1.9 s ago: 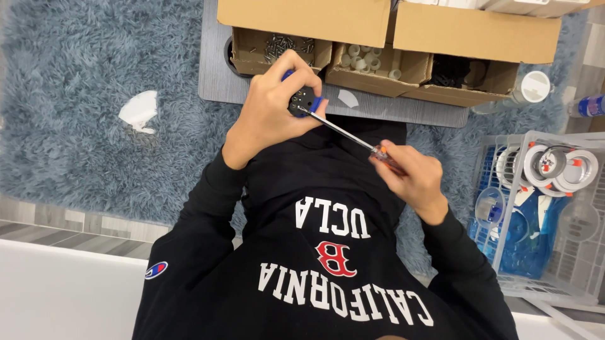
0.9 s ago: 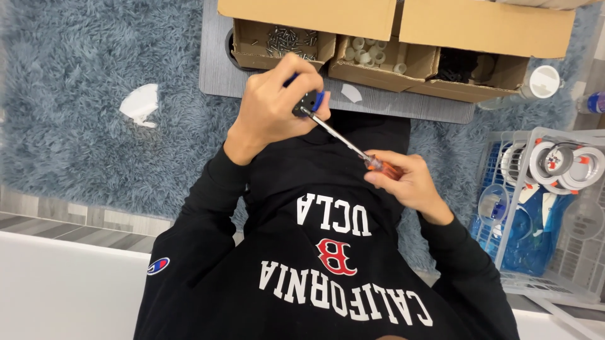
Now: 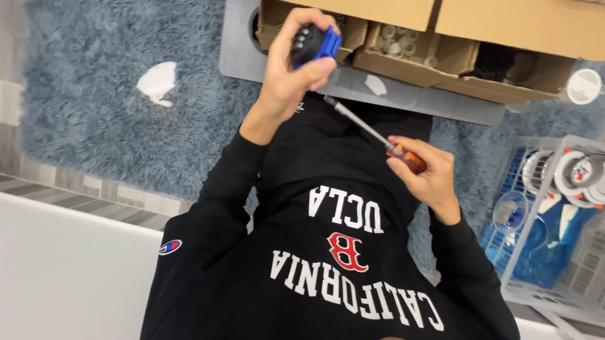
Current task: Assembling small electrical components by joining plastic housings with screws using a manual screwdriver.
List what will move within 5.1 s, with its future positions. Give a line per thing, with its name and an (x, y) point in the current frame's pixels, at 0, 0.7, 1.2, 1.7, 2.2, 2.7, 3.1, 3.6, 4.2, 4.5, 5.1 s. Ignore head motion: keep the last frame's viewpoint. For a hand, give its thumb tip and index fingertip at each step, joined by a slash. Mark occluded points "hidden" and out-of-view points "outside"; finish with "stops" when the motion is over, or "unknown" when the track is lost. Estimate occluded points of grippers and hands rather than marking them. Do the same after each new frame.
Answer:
blue and black flip-lid socket: (315, 45) (346, 64) (379, 101) (369, 108) (380, 102) (377, 98) (385, 112) (392, 128) (387, 128) (389, 120) (384, 111)
orange-handled screwdriver: (377, 136) (367, 160) stops
left hand: (329, 67)/(325, 27) (320, 40)/(369, 44) (361, 92)/(390, 75) (353, 73)/(391, 97) (364, 113)/(386, 85) (383, 129)/(384, 72) (373, 121)/(394, 90) (364, 115)/(388, 140) (370, 130)/(398, 106) (381, 138)/(401, 91) (390, 132)/(402, 88)
right hand: (390, 161)/(392, 141) (381, 147)/(380, 132) (373, 127)/(412, 88) (363, 128)/(386, 90) (371, 121)/(401, 83) (373, 117)/(404, 78) (376, 133)/(406, 85) (457, 115)/(412, 117) (367, 144)/(406, 100) (371, 136)/(411, 98) (402, 115)/(411, 87)

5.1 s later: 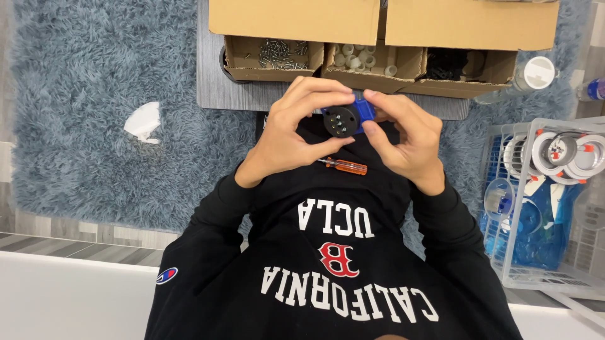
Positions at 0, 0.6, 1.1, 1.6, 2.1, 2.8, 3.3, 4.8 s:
blue and black flip-lid socket: (346, 117) (344, 114) (348, 116) (348, 116) (347, 124) (330, 85) hidden hidden
left hand: (355, 135)/(355, 95) (349, 136)/(350, 90) (354, 142)/(351, 87) (353, 139)/(352, 90) (352, 148)/(342, 105) (338, 110)/(328, 64) outside (346, 177)/(347, 164)
right hand: (363, 118)/(367, 92) (360, 123)/(366, 108) (366, 121)/(367, 104) (364, 124)/(367, 106) (360, 137)/(366, 101) (352, 133)/(365, 95) (342, 128)/(341, 104) (367, 133)/(368, 124)

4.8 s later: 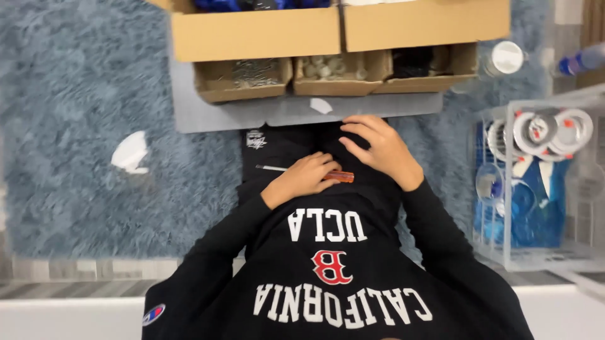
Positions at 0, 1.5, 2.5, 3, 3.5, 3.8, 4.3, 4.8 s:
white housing with blue socket lid: hidden hidden (348, 117) (330, 114) stops
small white plastic cable gland: hidden hidden (342, 115) (332, 113) (321, 111) stops
left hand: (337, 181)/(337, 169) (332, 176)/(330, 169) (307, 134)/(312, 116) (324, 117)/(328, 96) (326, 111)/(328, 100) (329, 109)/(326, 101) (335, 108)/(320, 105) (324, 111)/(330, 107)
right hand: (349, 137)/(348, 128) (500, 182)/(505, 180) (335, 133)/(345, 102) (318, 126)/(327, 98) stops

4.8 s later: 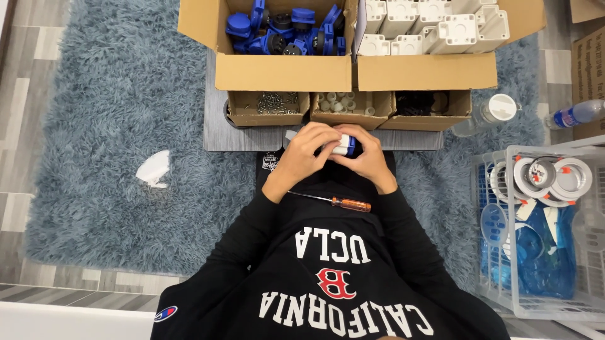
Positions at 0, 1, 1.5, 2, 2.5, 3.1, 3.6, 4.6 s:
left hand: (336, 140)/(342, 137) (342, 141)/(342, 132) (336, 141)/(344, 133) (335, 143)/(346, 139) (339, 146)/(346, 138) (341, 142)/(333, 137) (320, 125)/(336, 129) (329, 129)/(338, 120)

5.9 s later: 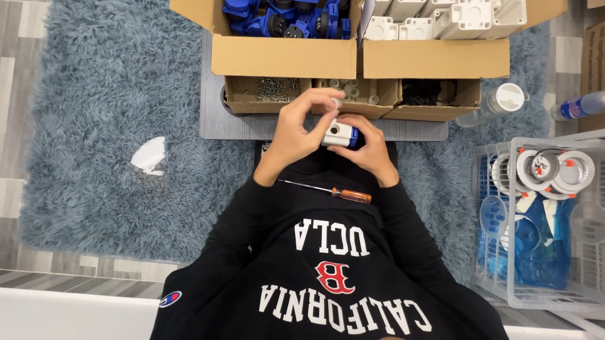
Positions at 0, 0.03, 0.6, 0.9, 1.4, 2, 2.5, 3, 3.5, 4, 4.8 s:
orange-handled screwdriver: (330, 191) (330, 191) (330, 191) (330, 191) (327, 191) (362, 183) (410, 163) (409, 159) stops
left hand: (339, 111)/(336, 108) (341, 109)/(339, 106) (352, 108)/(353, 107) (348, 144)/(349, 134) (349, 143)/(349, 128) stops
right hand: (329, 147)/(340, 121) (329, 146)/(340, 121) (329, 146)/(340, 123) (333, 146)/(340, 119) (350, 198)/(350, 186) (381, 190)/(383, 182) (446, 173)/(451, 169) (444, 161)/(444, 159) (431, 170)/(438, 161) (433, 164)/(436, 157) (438, 155)/(432, 152)

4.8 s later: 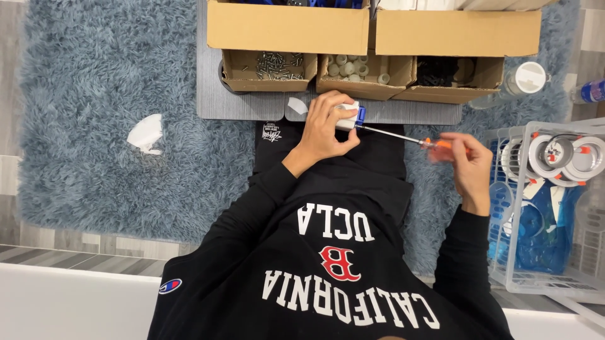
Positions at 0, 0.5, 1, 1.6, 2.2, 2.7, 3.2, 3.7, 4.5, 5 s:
orange-handled screwdriver: (420, 142) (420, 142) (421, 140) (422, 143) (423, 142) (421, 143) (425, 140) (431, 143) (445, 134) (439, 135)
left hand: (355, 127)/(358, 111) (353, 127)/(352, 111) (353, 127)/(352, 113) (353, 128)/(352, 113) (353, 127)/(353, 112) (353, 128)/(352, 113) (356, 126)/(353, 113) (363, 126)/(366, 116) (328, 102)/(332, 92) (353, 131)/(355, 95)
right hand: (452, 139)/(446, 136) (448, 147)/(449, 137) (448, 152)/(455, 134) (454, 142)/(450, 135) (458, 138)/(454, 136) (457, 140)/(449, 141) (451, 158)/(459, 146) (459, 162)/(469, 152) (481, 153)/(489, 141) (481, 148)/(487, 140)

